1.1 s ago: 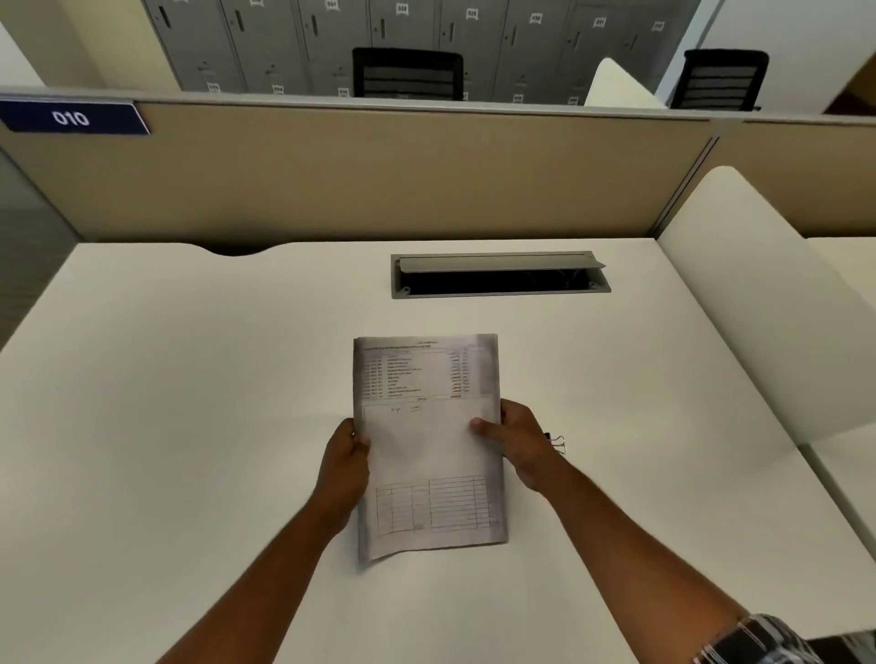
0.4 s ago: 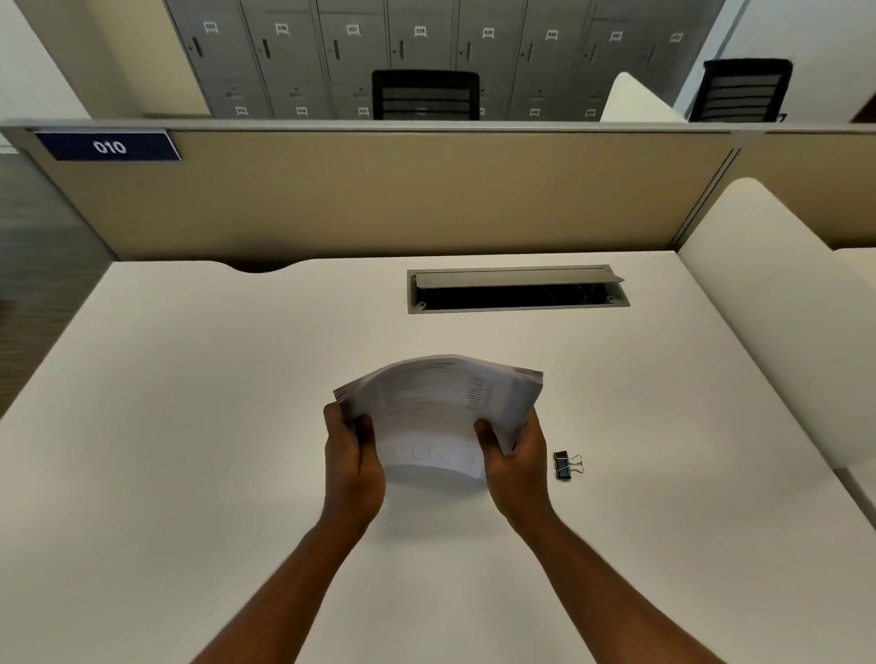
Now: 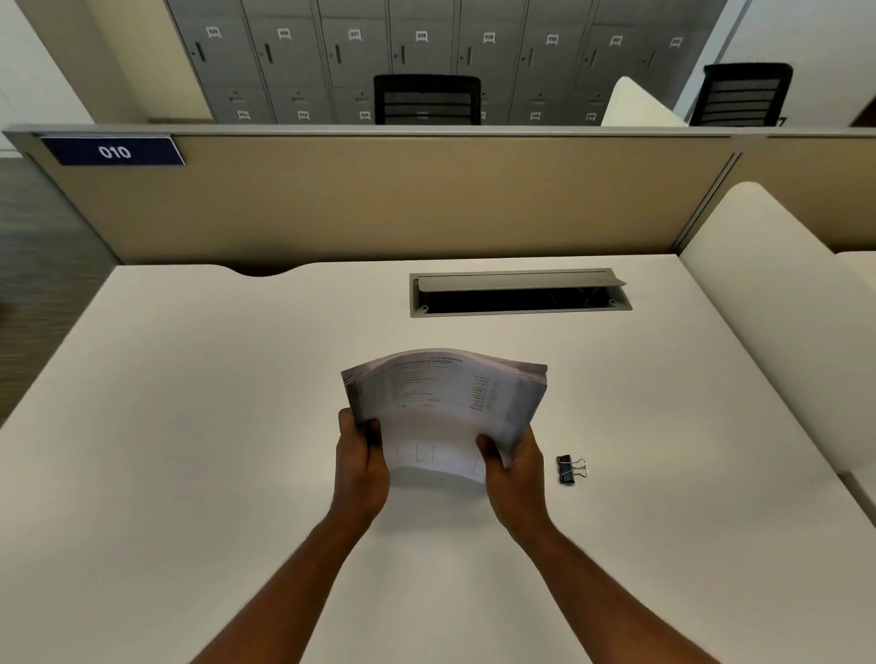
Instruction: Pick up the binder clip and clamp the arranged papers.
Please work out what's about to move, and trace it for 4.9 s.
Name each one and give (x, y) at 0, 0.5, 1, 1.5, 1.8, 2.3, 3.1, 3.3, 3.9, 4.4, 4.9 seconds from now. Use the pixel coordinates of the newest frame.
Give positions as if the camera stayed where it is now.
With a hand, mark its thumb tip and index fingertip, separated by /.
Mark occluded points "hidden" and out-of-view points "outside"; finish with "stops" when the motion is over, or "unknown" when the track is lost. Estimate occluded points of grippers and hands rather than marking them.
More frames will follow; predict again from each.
stack of printed papers: (441, 413) (433, 456) (428, 492) (392, 516) (391, 538) (391, 570) (407, 572) (408, 570) (409, 574) (409, 578) (411, 547)
black binder clip: (567, 470) (567, 470) (567, 470) (578, 462) (572, 471) (525, 471) (492, 465) (487, 466) (486, 467) (484, 472) (461, 431)
left hand: (378, 430)/(380, 414) (375, 422)/(384, 417) (378, 448)/(384, 447) (366, 446)/(359, 457) (375, 457)/(366, 467) (391, 491)/(380, 495) (407, 492)/(396, 499) (409, 489)/(399, 498) (411, 492)/(402, 501) (408, 496)/(399, 504) (396, 472)/(388, 483)
right hand: (478, 435)/(494, 410) (474, 462)/(483, 439) (468, 491)/(476, 469) (566, 457)/(567, 452) (578, 453)/(579, 475) (532, 466)/(536, 453) (503, 466)/(506, 441) (499, 467)/(499, 439) (499, 466)/(498, 440) (494, 469)/(500, 430) (504, 484)/(497, 490)

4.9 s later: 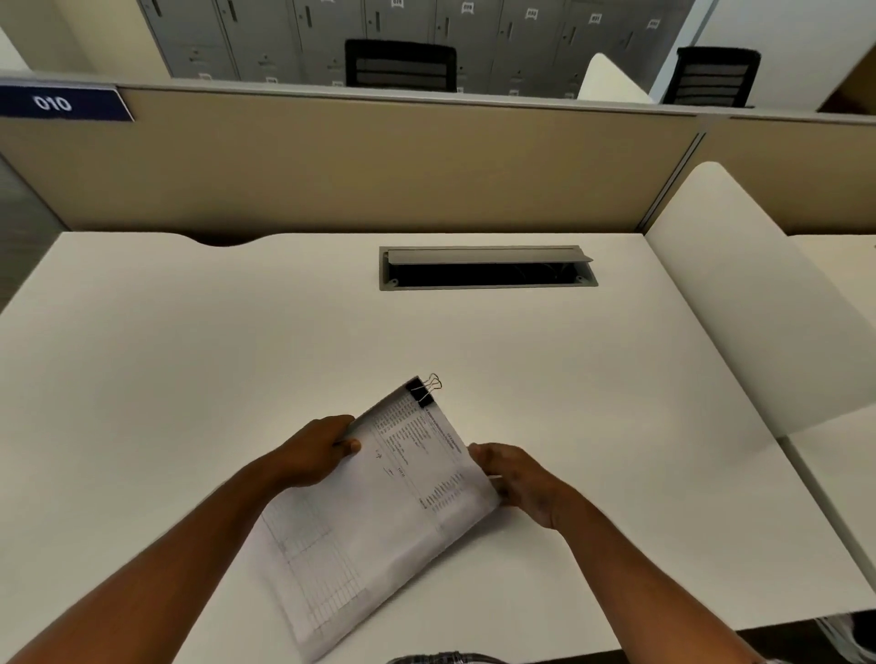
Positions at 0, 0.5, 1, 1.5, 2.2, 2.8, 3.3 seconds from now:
stack of printed papers: (372, 509) (393, 458) (395, 391) (384, 380) (321, 314) (318, 281) (320, 278)
black binder clip: (420, 393) (364, 339) (310, 348) (298, 306) (267, 238) (273, 215) (277, 215)
left hand: (359, 437)/(350, 448) (344, 415)/(349, 409) (323, 412)/(330, 403) (312, 446)/(322, 444) (258, 350)/(264, 353) (262, 304)/(261, 304) (271, 302)/(276, 303)
right hand: (464, 447)/(458, 454) (442, 452)/(443, 431) (450, 395)/(453, 383) (444, 430)/(444, 422) (368, 352)/(375, 340) (363, 304)/(367, 307) (375, 304)/(373, 310)

